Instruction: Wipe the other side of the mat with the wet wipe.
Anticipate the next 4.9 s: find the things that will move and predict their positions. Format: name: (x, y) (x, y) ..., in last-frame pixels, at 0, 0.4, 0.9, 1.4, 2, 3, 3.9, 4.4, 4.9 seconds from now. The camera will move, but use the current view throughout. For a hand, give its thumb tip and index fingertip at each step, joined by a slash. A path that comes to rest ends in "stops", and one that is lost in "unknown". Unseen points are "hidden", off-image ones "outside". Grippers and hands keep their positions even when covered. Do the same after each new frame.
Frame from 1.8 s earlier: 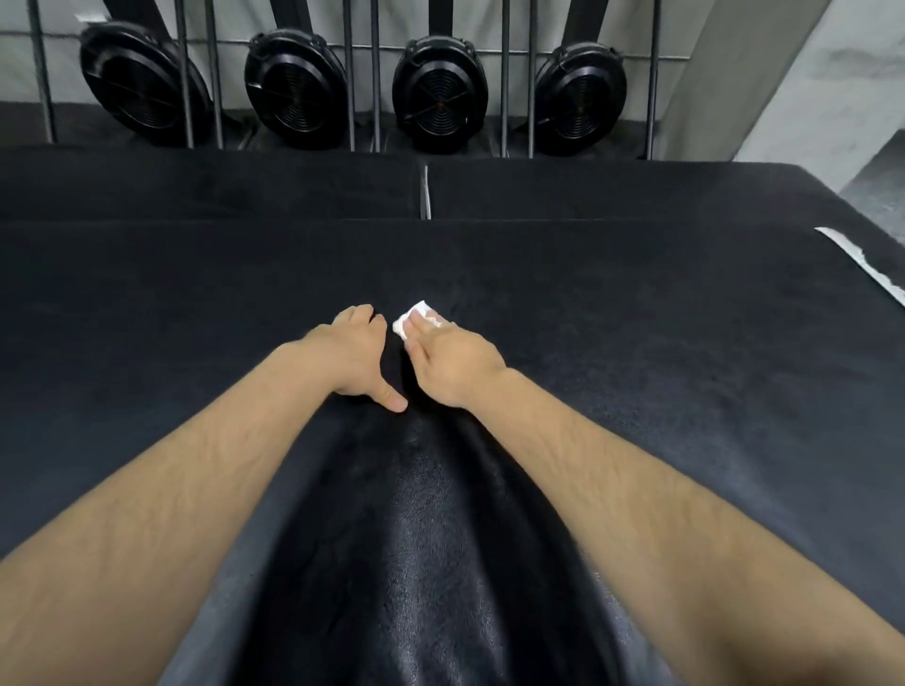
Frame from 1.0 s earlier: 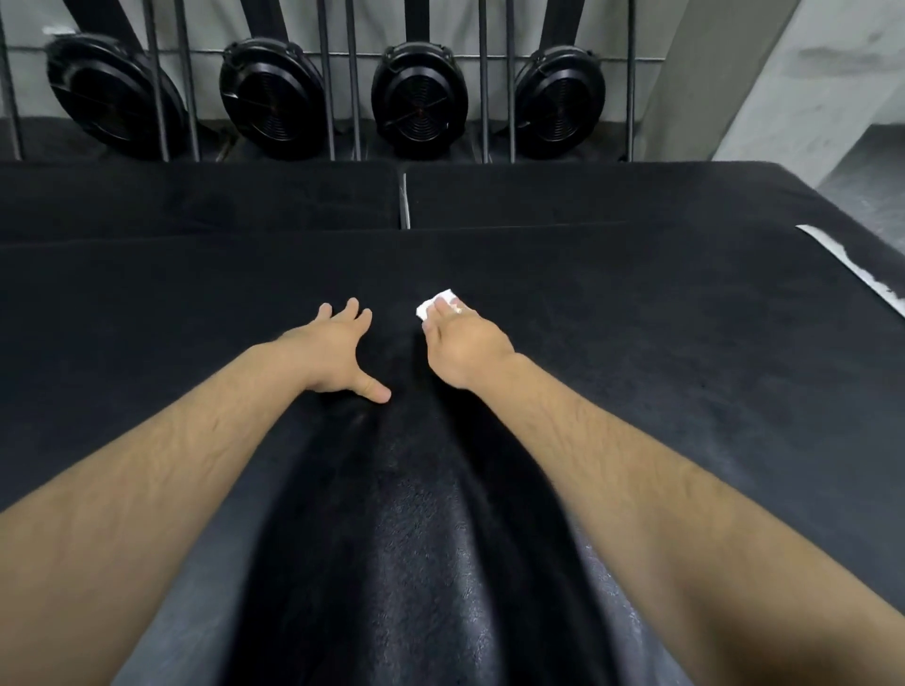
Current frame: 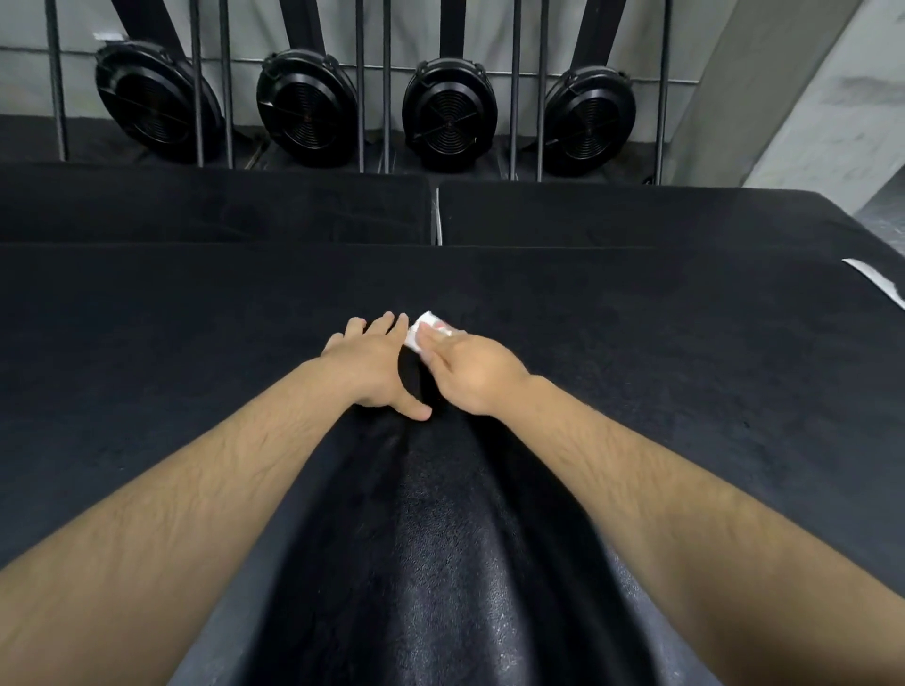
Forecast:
white wet wipe: (427, 330) (457, 302) (423, 285) (418, 285) (459, 247) (394, 256) (394, 301) (386, 342) (365, 335)
left hand: (431, 414)/(403, 312) (445, 371)/(412, 295) (431, 374)/(403, 291) (406, 359)/(392, 291) (409, 354)/(397, 285) (406, 354)/(356, 282) (384, 388)/(344, 311) (370, 387)/(342, 311) (355, 445)/(343, 341)
right hand: (431, 350)/(412, 325) (461, 316)/(445, 301) (426, 300)/(422, 280) (418, 309)/(414, 298) (463, 260)/(452, 262) (388, 272)/(385, 264) (393, 314)/(378, 300) (378, 367)/(366, 347) (352, 360)/(349, 336)

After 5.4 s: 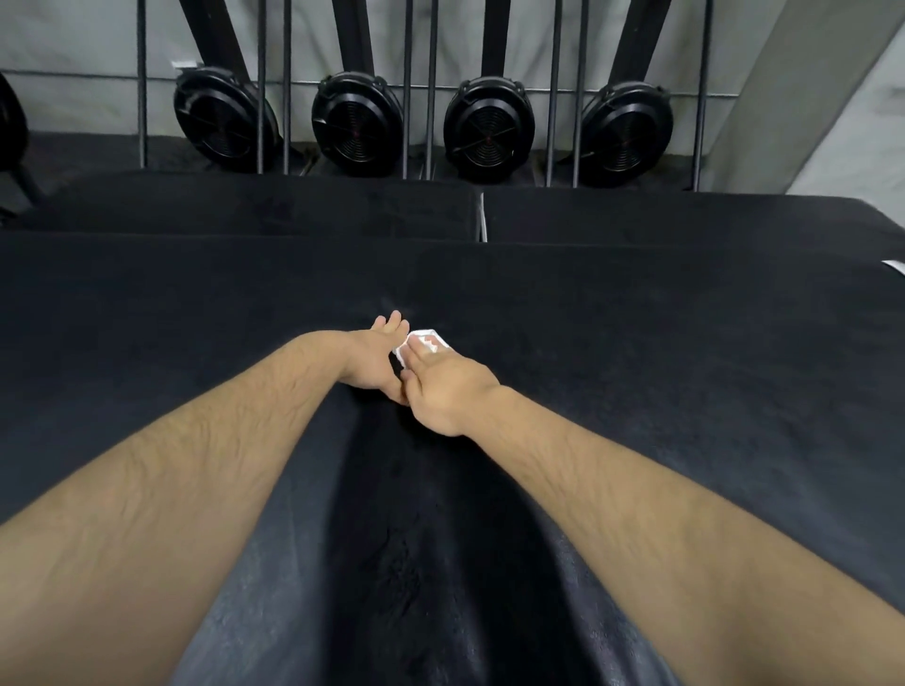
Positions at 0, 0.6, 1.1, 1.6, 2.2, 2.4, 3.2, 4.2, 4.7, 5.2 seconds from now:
white wet wipe: (423, 345) (447, 360) (425, 376) (429, 414) (434, 439) (465, 430) (411, 498) (382, 630) (375, 661) (359, 670)
left hand: (404, 401)/(402, 322) (419, 403)/(403, 320) (399, 416)/(388, 368) (377, 444)/(384, 403) (365, 458)/(378, 412) (378, 485)/(403, 437) (363, 510)/(375, 452) (345, 583)/(368, 513) (331, 595)/(362, 534) (272, 639)/(336, 571)
right hand: (408, 366)/(403, 338) (439, 381)/(432, 354) (409, 402)/(406, 373) (421, 436)/(406, 409) (413, 468)/(412, 426) (458, 451)/(443, 431) (399, 550)/(400, 513) outside/(365, 623) outside/(361, 667) outside/(342, 676)

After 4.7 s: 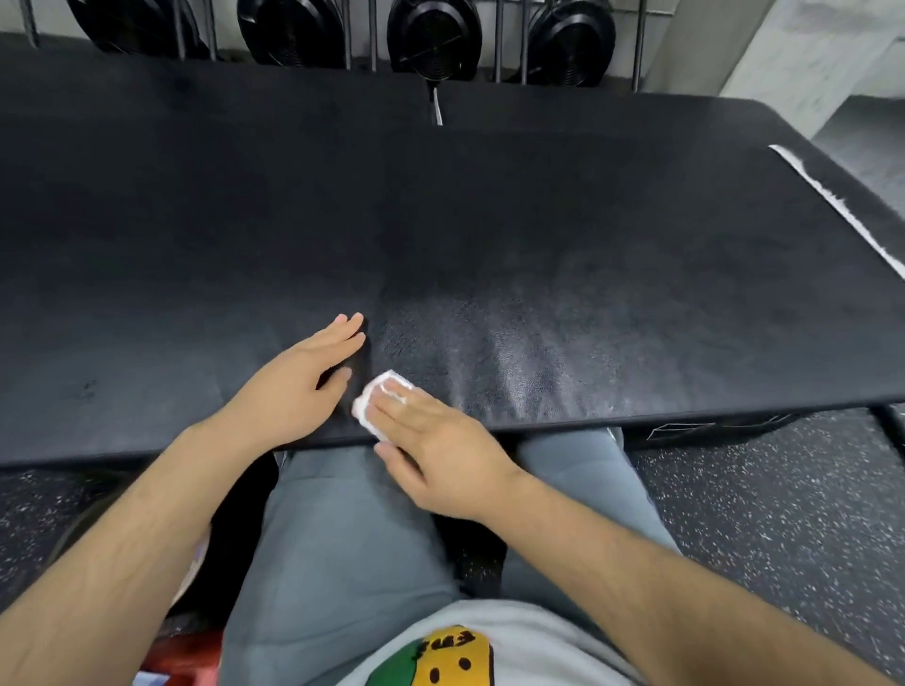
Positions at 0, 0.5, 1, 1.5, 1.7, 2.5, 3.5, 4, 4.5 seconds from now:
white wet wipe: (383, 399) (371, 407) (445, 361) (425, 366) (351, 368) (315, 394) (552, 266) (631, 400) (515, 422)
black leather-like mat: (414, 260) (414, 260) (414, 260) (414, 260) (414, 260) (414, 260) (406, 215) (462, 272) (487, 282)
left hand: (343, 368)/(362, 327) (301, 397)/(345, 351) (272, 454)/(311, 355) (307, 434)/(336, 351) (300, 431)/(318, 350) (292, 431)/(292, 356) (364, 397)/(387, 313) (505, 441)/(531, 367) (448, 469)/(458, 386)
right hand: (391, 443)/(373, 405) (389, 444)/(359, 411) (504, 419)/(439, 357) (476, 419)/(408, 366) (405, 412)/(343, 373) (370, 420)/(311, 396) (672, 297)/(553, 273) (674, 450)/(621, 393) (531, 448)/(506, 417)

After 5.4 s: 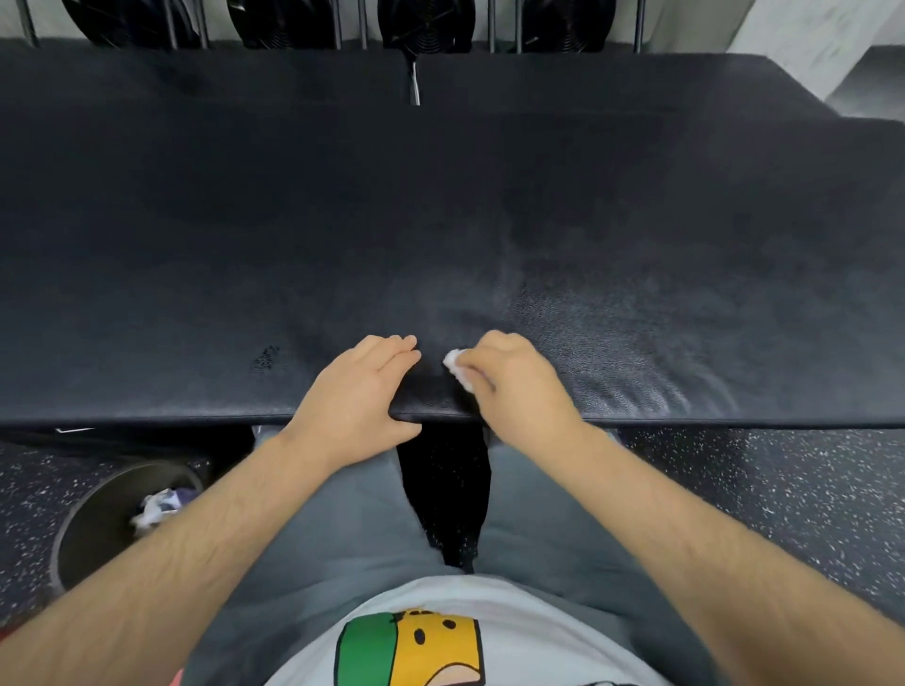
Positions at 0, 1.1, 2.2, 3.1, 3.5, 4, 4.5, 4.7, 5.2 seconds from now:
white wet wipe: (460, 366) (478, 352) (436, 329) (471, 326) (448, 291) (445, 257) (479, 261) (509, 230) (470, 233)
left hand: (407, 429)/(409, 357) (434, 415)/(437, 372) (446, 444)/(439, 420) (436, 327)/(429, 305) (428, 295)/(428, 266) (431, 277)/(428, 265) (449, 260)/(438, 239) (446, 255)/(441, 241) (430, 245)/(430, 225)
right hand: (468, 368)/(460, 378) (507, 361)/(478, 362) (467, 340)/(448, 347) (515, 356)/(474, 350) (479, 309)/(448, 298) (474, 268)/(440, 259) (512, 288)/(478, 277) (542, 255)/(515, 247) (454, 265)/(457, 242)

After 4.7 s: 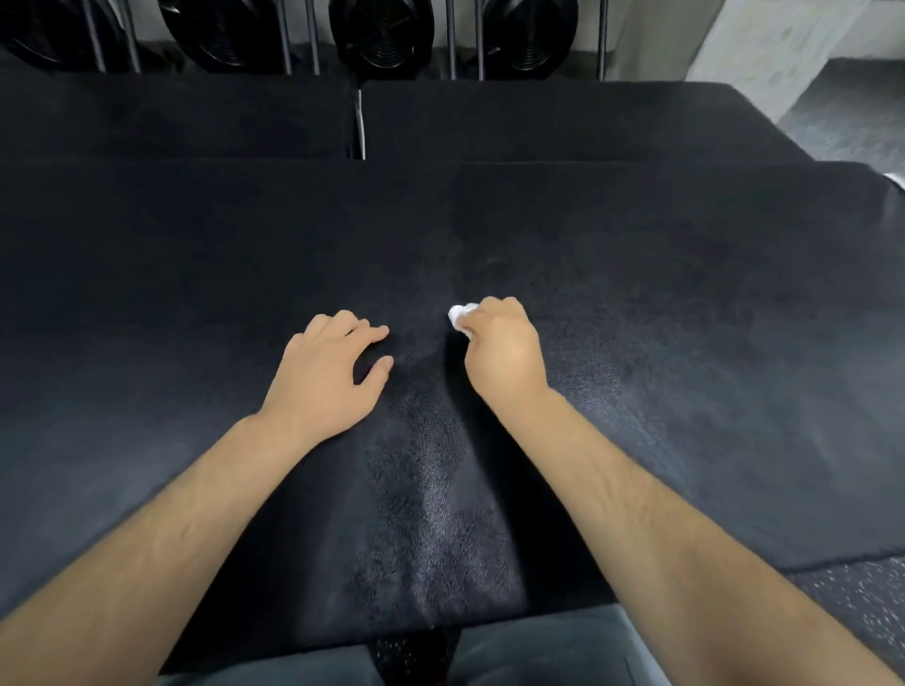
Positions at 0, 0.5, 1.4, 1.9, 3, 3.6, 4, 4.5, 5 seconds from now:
white wet wipe: (462, 317) (415, 325) (441, 276) (400, 290) (410, 267) (396, 242) (405, 232) (438, 192) (394, 202)
left hand: (386, 356)/(383, 330) (369, 337)/(369, 309) (383, 314)/(378, 269) (372, 300)/(364, 247) (375, 307)/(355, 237) (376, 307)/(354, 232) (374, 313)/(372, 214) (377, 268)/(373, 214) (377, 260)/(352, 198)
right hand: (501, 345)/(470, 337) (395, 371)/(401, 331) (427, 297)/(424, 274) (374, 324)/(385, 293) (380, 291)/(394, 282) (373, 264)/(381, 254) (393, 243)/(391, 240) (412, 204)/(421, 196) (372, 216)/(381, 214)

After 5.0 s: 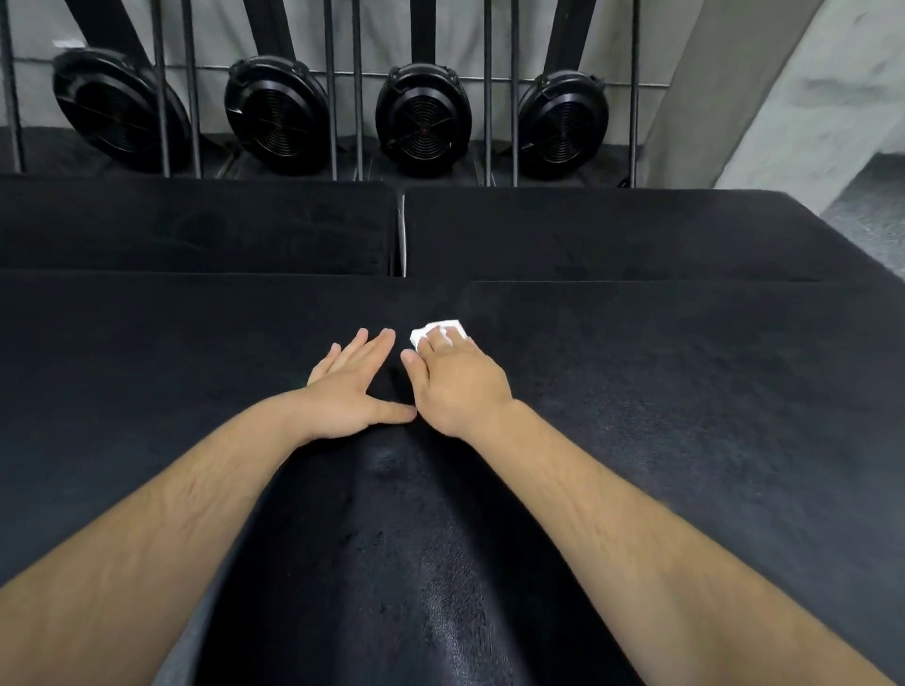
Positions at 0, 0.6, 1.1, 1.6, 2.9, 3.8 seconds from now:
white wet wipe: (438, 334) (500, 281) (441, 297) (385, 292) (372, 346) (381, 354)
left hand: (416, 406)/(391, 328) (411, 392)/(407, 332) (376, 400)/(371, 326) (369, 402)/(341, 320) (368, 405)/(336, 319) (342, 426)/(333, 367)
right hand: (413, 352)/(422, 342) (490, 292)/(489, 284) (426, 309)/(420, 305) (359, 308)/(367, 293) (373, 364)/(351, 349) (397, 367)/(399, 359)

